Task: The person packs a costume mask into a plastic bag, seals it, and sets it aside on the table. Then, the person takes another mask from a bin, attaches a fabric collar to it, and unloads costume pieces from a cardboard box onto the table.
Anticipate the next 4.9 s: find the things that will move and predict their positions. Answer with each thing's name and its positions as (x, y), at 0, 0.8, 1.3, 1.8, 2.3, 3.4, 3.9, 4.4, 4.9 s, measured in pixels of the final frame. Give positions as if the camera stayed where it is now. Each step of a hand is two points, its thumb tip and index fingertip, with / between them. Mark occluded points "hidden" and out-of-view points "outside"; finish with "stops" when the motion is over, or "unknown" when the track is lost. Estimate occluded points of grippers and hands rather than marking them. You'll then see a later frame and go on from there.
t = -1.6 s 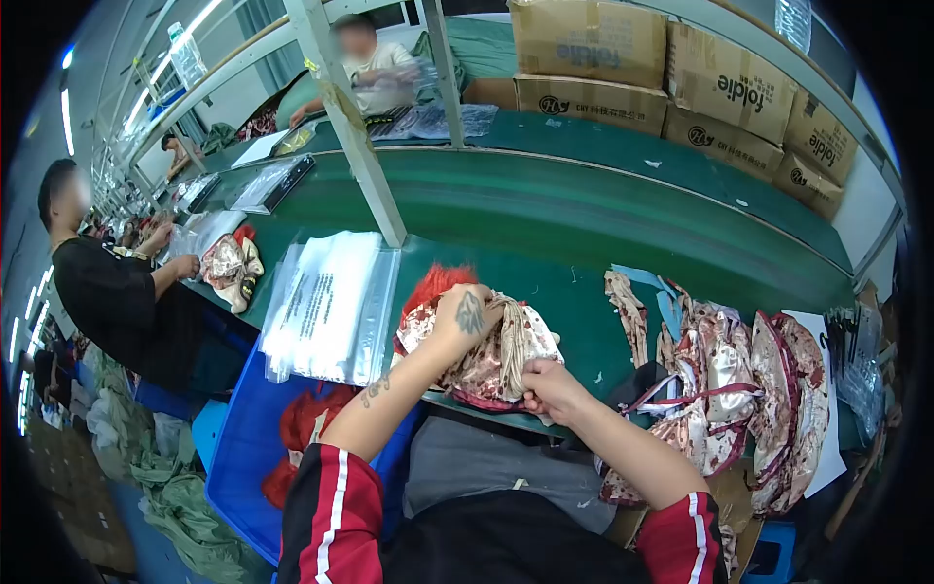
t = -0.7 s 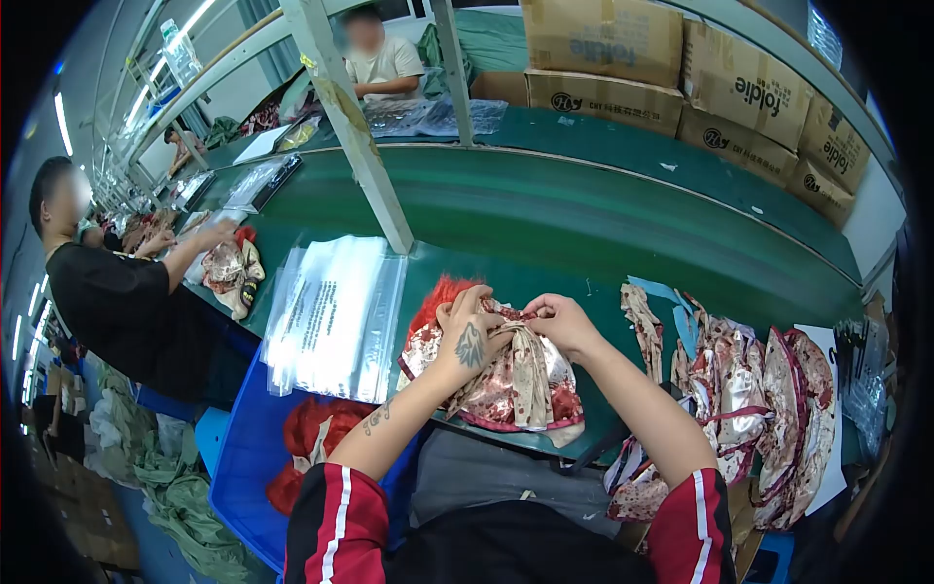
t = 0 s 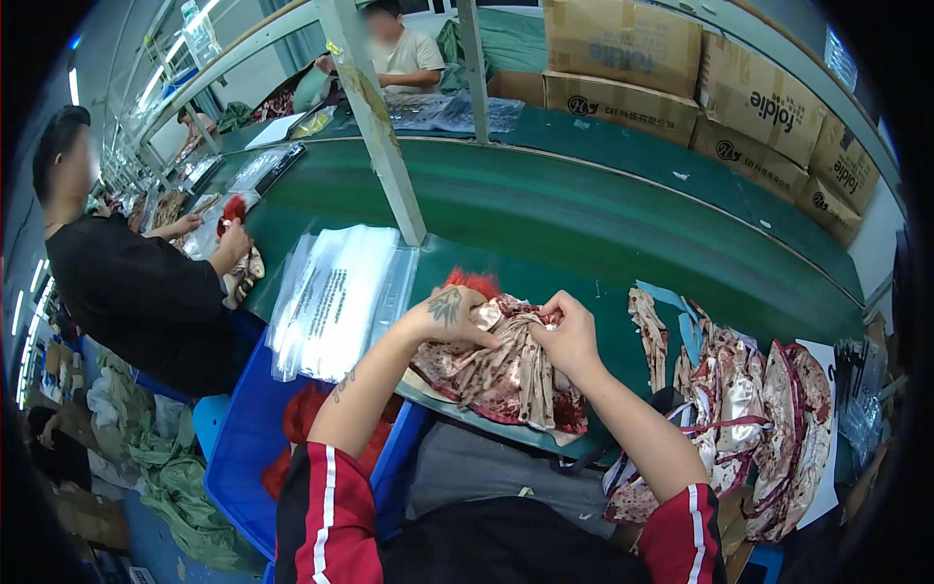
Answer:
blood-stained white fabric collar: (504, 365) (542, 352) (508, 372) (496, 347) (503, 349) (521, 343) (510, 343) stops
left hand: (489, 337)/(477, 320) (565, 405)/(572, 370) (470, 387)/(494, 335) (510, 364)/(511, 310) (505, 385)/(502, 318) (494, 386)/(497, 320) (399, 355)/(382, 337) (396, 347)/(389, 346) (394, 347)/(393, 352)
right hand: (537, 329)/(544, 318) (560, 320)/(570, 287) (545, 341)/(549, 302) (530, 369)/(537, 354) (545, 374)/(555, 358) (506, 447)/(497, 437) (504, 455)/(494, 451) stops

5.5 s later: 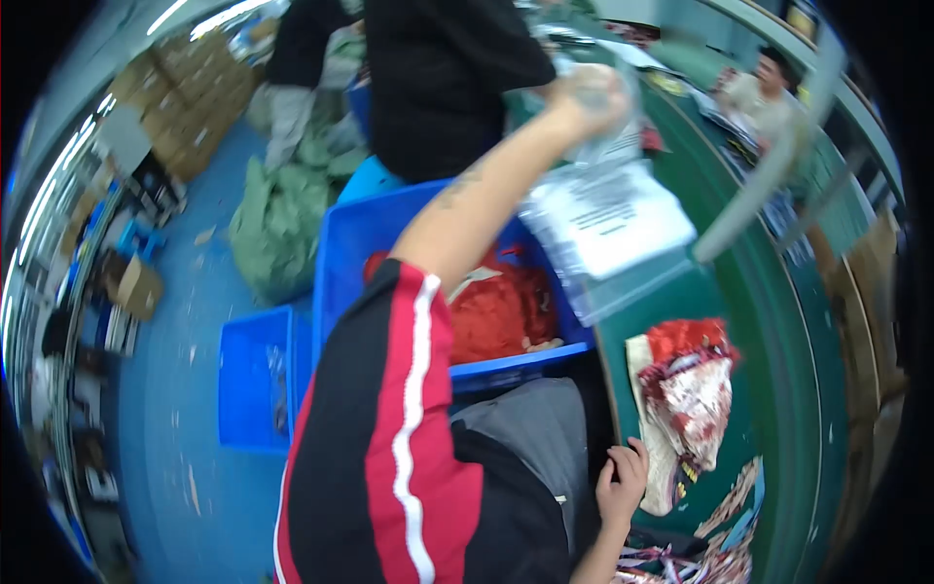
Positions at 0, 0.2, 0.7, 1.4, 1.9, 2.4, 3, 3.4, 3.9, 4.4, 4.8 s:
clear plastic zip bag: (606, 124) (640, 207) (594, 269) (681, 340) (747, 368) (687, 348) (683, 356) (657, 359) (620, 371) (631, 360) (629, 345)
left hand: (621, 102)/(610, 105) (663, 245)/(663, 245) (640, 332)/(638, 336) (623, 387)/(620, 390) (639, 414)/(633, 412) (621, 369)/(611, 372) (614, 413)/(617, 410) (635, 438)/(623, 434) (626, 423)/(610, 424) (615, 393)/(605, 392) (625, 366)/(619, 363)
right hand: (611, 466)/(608, 456) (610, 466)/(605, 456) (615, 461)/(612, 449) (619, 423)/(627, 415) (633, 415)/(648, 418) (613, 433)/(622, 414) (636, 424)/(622, 435) (643, 436)/(633, 437) (636, 415)/(624, 425) (636, 429)/(632, 442) (659, 445)/(660, 451)

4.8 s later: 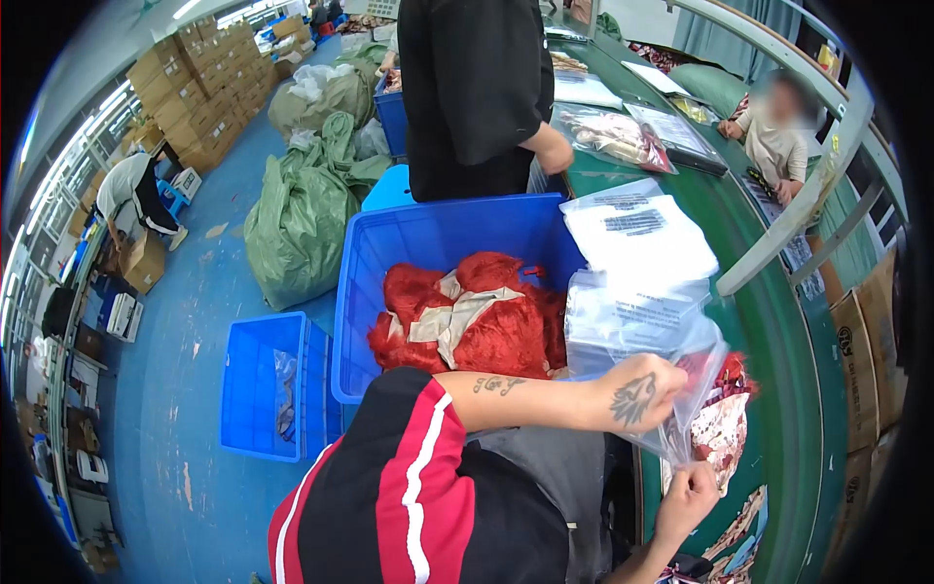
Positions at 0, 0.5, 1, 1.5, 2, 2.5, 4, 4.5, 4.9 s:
blood-stained white fabric collar: (719, 423) (719, 423) (719, 423) (719, 423) (719, 423) (719, 423) (719, 423) (709, 432) (696, 425)
clown mask with red hair: (708, 423) (708, 423) (708, 423) (708, 423) (708, 423) (708, 423) (708, 423) (686, 436) (675, 428)
clear plastic zip bag: (664, 380) (690, 409) (702, 415) (717, 428) (738, 464) (713, 396) (717, 357) (731, 388) (727, 384)
left hand: (662, 402)/(658, 398) (692, 463)/(694, 457) (709, 486)/(717, 481) (687, 536)/(693, 534) (659, 539)/(655, 546) (725, 381)/(692, 389) (704, 396)/(726, 401) (721, 379)/(758, 375) (721, 365)/(764, 364)
right hand: (682, 475)/(683, 480) (681, 466)/(688, 463) (674, 390)/(694, 358) (691, 373)/(686, 359) (740, 397)/(782, 409) (747, 351)/(734, 345) (669, 420)/(660, 403) (703, 419)/(746, 411) (693, 422)/(706, 420)

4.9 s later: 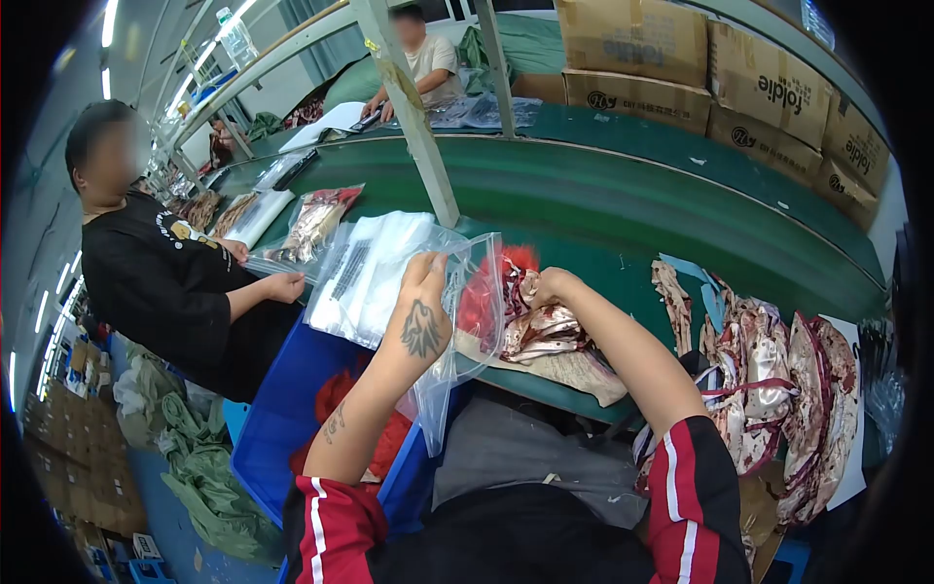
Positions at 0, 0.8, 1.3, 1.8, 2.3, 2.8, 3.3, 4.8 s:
blood-stained white fabric collar: (540, 314) (640, 281) (582, 326) (577, 270) (554, 281) (529, 294) (533, 299) (548, 304)
clown mask with red hair: (534, 333) (610, 278) (554, 308) (559, 288) (544, 300) (534, 313) (524, 313) (541, 321)
clear plastic zip bag: (445, 307) (475, 285) (507, 272) (535, 230) (537, 271) (540, 308) (544, 312) (549, 325)
left hand: (425, 304)/(452, 257) (483, 264)/(497, 223) (588, 281)/(606, 232) (506, 346)/(506, 348) (573, 401)/(571, 405) (605, 422)/(594, 431) (619, 422)/(608, 432) (615, 286)/(601, 286)
right hand: (534, 316)/(547, 299) (648, 259)/(629, 239) (547, 296)/(527, 276) (576, 253)/(564, 223) (564, 254)/(559, 217) (535, 267)/(530, 233) (525, 325)/(510, 297) (602, 350)/(596, 329)

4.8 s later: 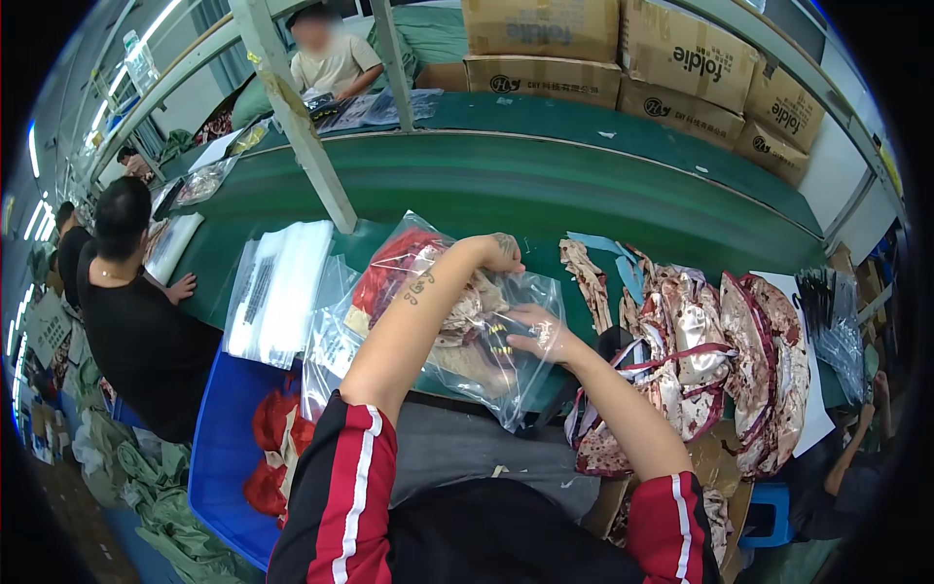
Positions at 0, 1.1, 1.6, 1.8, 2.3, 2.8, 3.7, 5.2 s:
left hand: (521, 271)/(507, 273) (484, 248)/(468, 235) (514, 249)/(505, 234) (500, 226)/(492, 207) (470, 297)/(461, 260) (483, 296)/(469, 264) (554, 255)/(553, 255) (542, 241)/(542, 245)
right hand: (514, 339)/(504, 318) (542, 329)/(534, 315) (549, 346)/(531, 346) (577, 316)/(563, 306) (466, 357)/(474, 311) (474, 359)/(488, 311) (481, 382)/(496, 338) (572, 303)/(576, 279)

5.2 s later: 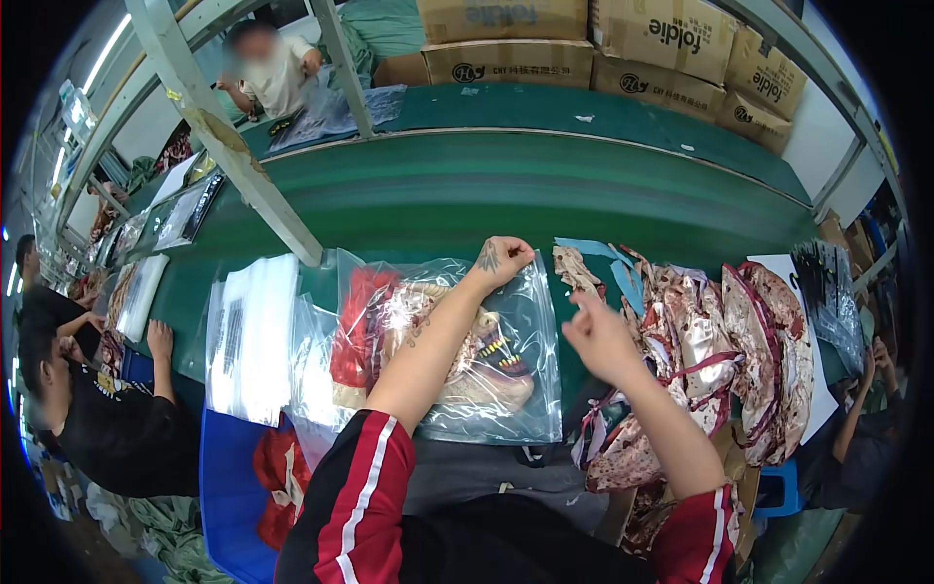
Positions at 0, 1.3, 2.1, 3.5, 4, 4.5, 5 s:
blood-stained white fabric collar: (426, 328) (426, 328) (426, 328) (426, 328) (413, 340) (432, 247) (396, 191)
clown mask with red hair: (435, 350) (435, 350) (435, 350) (435, 350) (418, 355) (430, 261) (396, 201)
clear plastic zip bag: (450, 347) (447, 347) (449, 346) (443, 351) (428, 361) (441, 258) (404, 204)
left hand: (529, 255)/(529, 259) (525, 249)/(528, 253) (522, 244)/(526, 249) (522, 219)/(523, 214) (349, 405)/(318, 380) (375, 289)/(361, 258) (383, 320)/(377, 281)
right hand: (571, 331)/(573, 302) (531, 262)/(531, 267) (546, 348)/(547, 355) (559, 422)/(554, 429) (544, 420)/(525, 403) (521, 302)/(512, 296) (477, 305)/(463, 297)

